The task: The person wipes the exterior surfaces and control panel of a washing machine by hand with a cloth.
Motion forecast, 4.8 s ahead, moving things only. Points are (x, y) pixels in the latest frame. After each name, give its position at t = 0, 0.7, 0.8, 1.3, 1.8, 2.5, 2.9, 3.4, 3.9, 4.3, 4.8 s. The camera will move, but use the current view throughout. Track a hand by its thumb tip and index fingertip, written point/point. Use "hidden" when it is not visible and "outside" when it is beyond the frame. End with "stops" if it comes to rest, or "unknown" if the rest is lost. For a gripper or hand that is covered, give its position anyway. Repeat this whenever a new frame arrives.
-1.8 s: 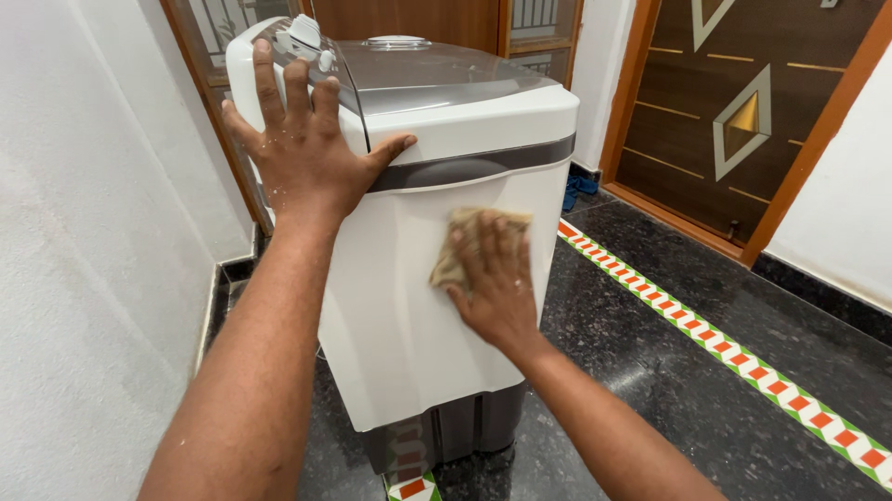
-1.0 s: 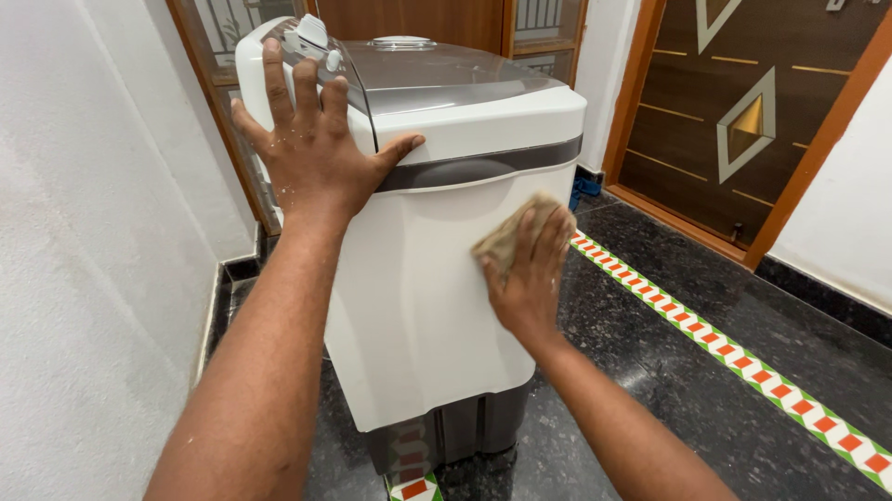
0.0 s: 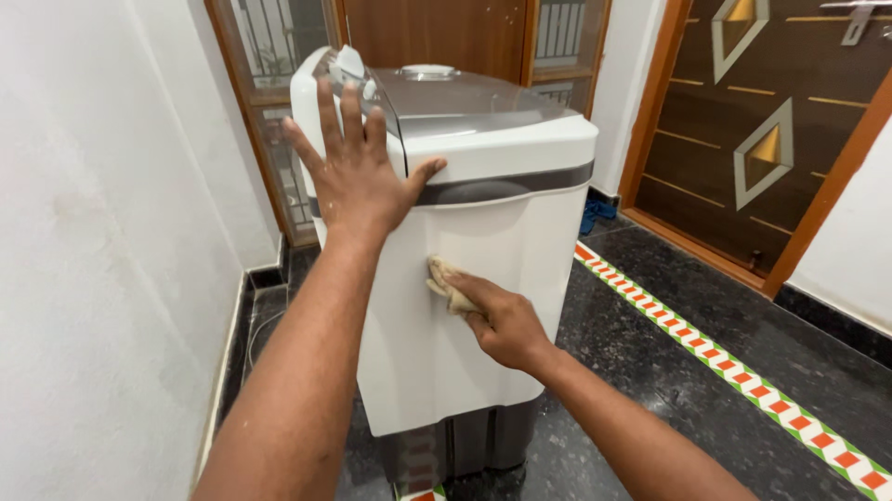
beige cleaning cloth: (450, 285) (341, 260) (308, 238) (414, 268) (401, 262) (389, 250) (360, 229) (359, 229) (389, 288) (368, 224) (369, 258)
left hand: (443, 165)/(371, 102) (360, 266)/(337, 265) (329, 239)/(301, 234) (434, 284)/(429, 259) (430, 296)/(415, 272) (415, 268)/(399, 239) (400, 249)/(374, 219) (396, 249)/(373, 208) (417, 306)/(402, 269) (403, 247)/(380, 205) (404, 273)/(379, 233)
right hand: (468, 309)/(455, 273) (457, 215)/(485, 102) (462, 225)/(482, 115) (457, 225)/(480, 117) (453, 226)/(480, 118) (454, 226)/(478, 118) (469, 239)/(483, 125) stops

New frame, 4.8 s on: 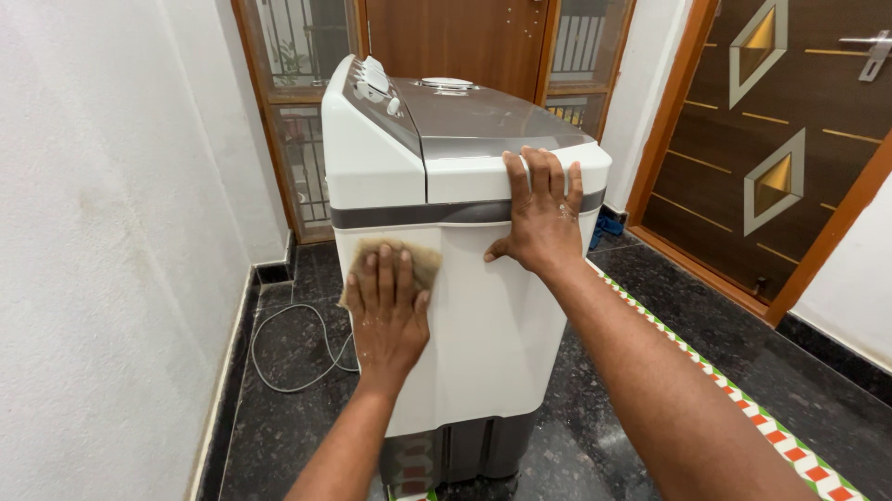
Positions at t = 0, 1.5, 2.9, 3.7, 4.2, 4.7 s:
beige cleaning cloth: (392, 274) (365, 218) (386, 231) (405, 228) (418, 289) (432, 249)
left hand: (424, 291)/(403, 251) (408, 232)/(334, 200) (425, 253)/(380, 210) (435, 252)/(402, 211) (442, 311)/(427, 268) (460, 278)/(448, 232)

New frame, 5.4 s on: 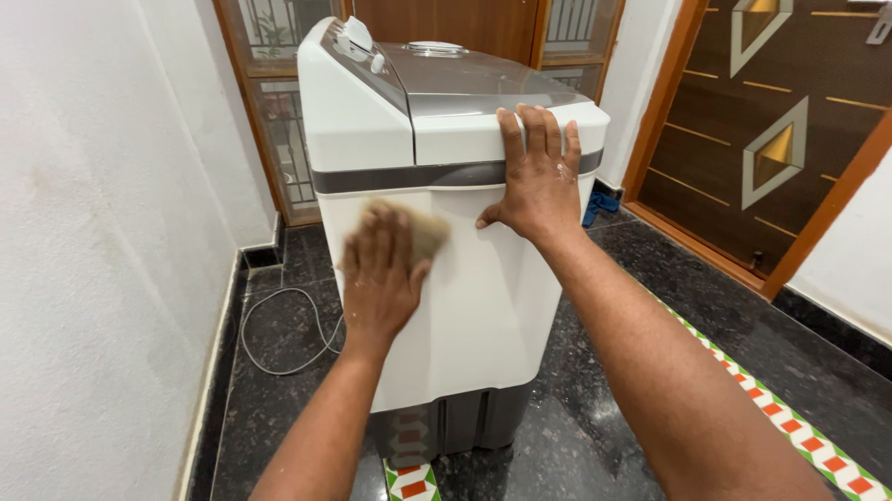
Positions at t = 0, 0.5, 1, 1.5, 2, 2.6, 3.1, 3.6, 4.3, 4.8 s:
beige cleaning cloth: (394, 237) (353, 212) (390, 256) (385, 226) (389, 237) (393, 250) (393, 251) (395, 181) (438, 192) (426, 228)
left hand: (427, 263)/(400, 217) (395, 225)/(335, 193) (417, 279)/(396, 234) (420, 247)/(381, 206) unknown

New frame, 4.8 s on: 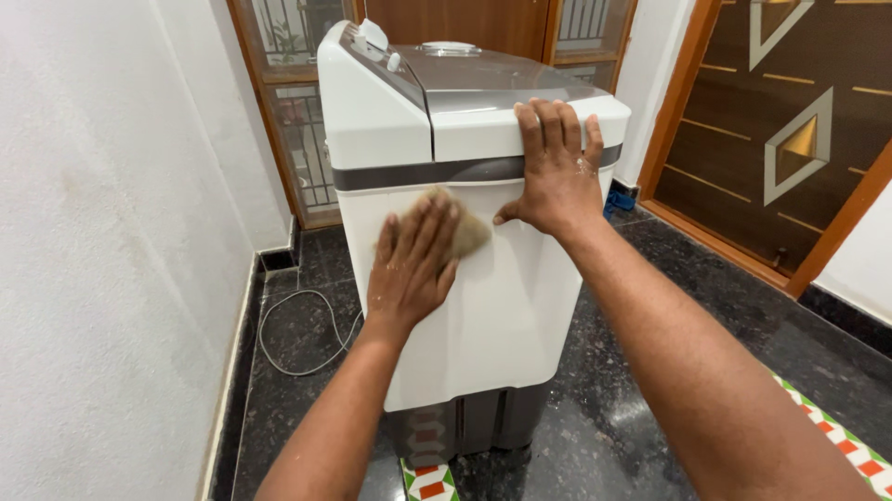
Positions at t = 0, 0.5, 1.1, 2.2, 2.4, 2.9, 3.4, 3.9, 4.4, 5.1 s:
beige cleaning cloth: (440, 227) (424, 248) (367, 236) (401, 142) (405, 105) (446, 128) (461, 129) (391, 116) (368, 71) (446, 249)
left hand: (454, 260)/(451, 207) (443, 274)/(428, 225) (389, 239)/(328, 228) (437, 171)/(390, 116) (443, 129)/(406, 74) (472, 174)/(456, 110) (507, 162)/(468, 111) (429, 149)/(382, 79) (395, 82)/(361, 46) (468, 280)/(461, 232)

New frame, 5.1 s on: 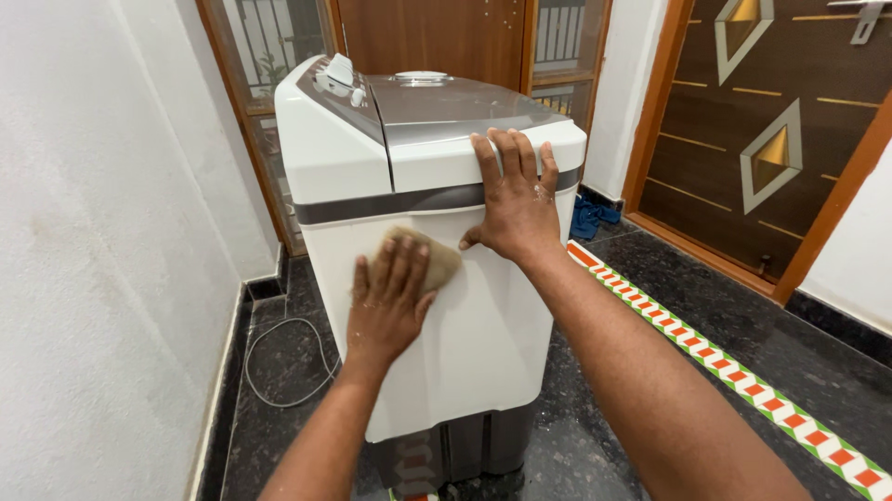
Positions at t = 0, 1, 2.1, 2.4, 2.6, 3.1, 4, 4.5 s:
beige cleaning cloth: (413, 264) (412, 236) (410, 156) (399, 173) (390, 178) (393, 197) (369, 136) (442, 92)
left hand: (436, 294)/(426, 247) (421, 256)/(405, 213) (435, 164)/(401, 135) (418, 172)/(388, 145) (407, 181)/(377, 152) (400, 207)/(377, 181) (390, 85)/(356, 121) (438, 102)/(394, 110)
right hand: (462, 249)/(477, 139) (482, 244)/(472, 141) (483, 239)/(469, 140) (458, 237)/(450, 146) (441, 238)/(436, 145) (462, 196)/(438, 147) (591, 66)/(556, 73) (542, 57)/(514, 63)

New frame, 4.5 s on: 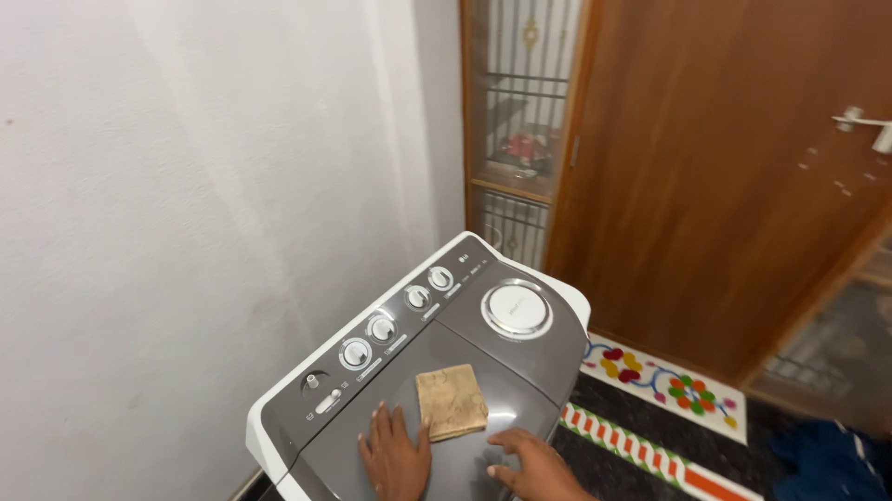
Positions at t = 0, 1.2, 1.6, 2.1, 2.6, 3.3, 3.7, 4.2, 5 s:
beige cleaning cloth: (452, 402) (408, 368) (451, 328) (400, 376) (461, 322) (477, 360) (468, 399) (474, 328) (420, 392)
left hand: (425, 424)/(395, 409) (435, 414)/(402, 393) (433, 411)/(405, 399) (427, 412)/(400, 399) (426, 412)/(396, 400) (429, 419)/(406, 409) (437, 419)/(400, 405) (438, 409)/(404, 397) (439, 411)/(403, 394)
right hand: (491, 475)/(491, 443) (404, 393)/(389, 374) (445, 343)/(434, 327) (399, 404)/(380, 385) (450, 339)/(442, 311) (465, 383)/(456, 353) (461, 434)/(447, 394) (463, 349)/(453, 323) (451, 372)/(439, 349)

